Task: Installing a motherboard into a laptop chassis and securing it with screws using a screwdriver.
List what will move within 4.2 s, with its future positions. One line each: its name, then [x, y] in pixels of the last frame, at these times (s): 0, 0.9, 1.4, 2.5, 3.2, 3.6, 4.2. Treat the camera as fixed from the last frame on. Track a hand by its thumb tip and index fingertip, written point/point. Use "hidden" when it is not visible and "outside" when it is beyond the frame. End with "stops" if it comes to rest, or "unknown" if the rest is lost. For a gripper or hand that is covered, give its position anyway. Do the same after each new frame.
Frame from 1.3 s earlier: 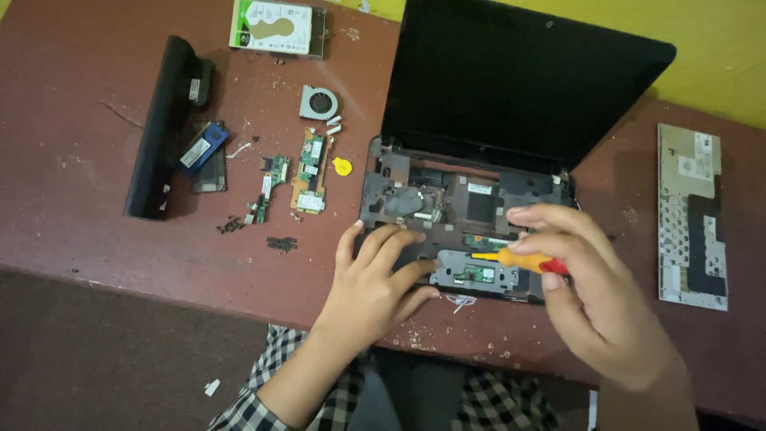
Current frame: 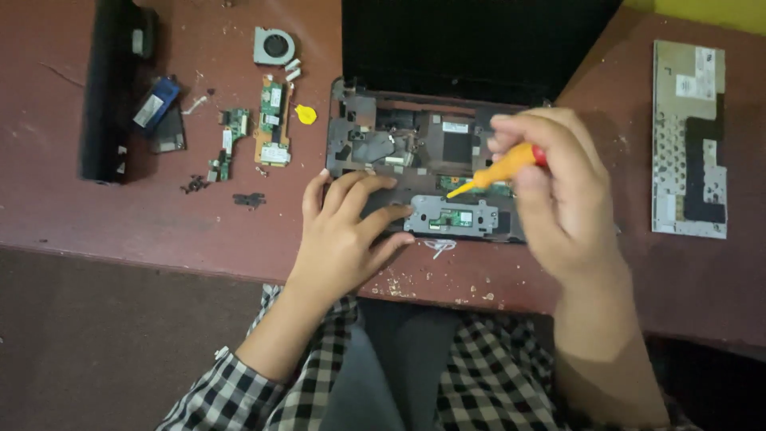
orange screwdriver with red cap: [502, 169] [478, 166] [483, 171] [472, 185] [477, 180] [472, 176] [485, 164]
right hand: [523, 164]/[495, 132] [488, 166]/[471, 134] [498, 167]/[478, 137] [463, 171]/[479, 157] [491, 181]/[474, 149] [483, 176]/[470, 154] [463, 174]/[498, 142]

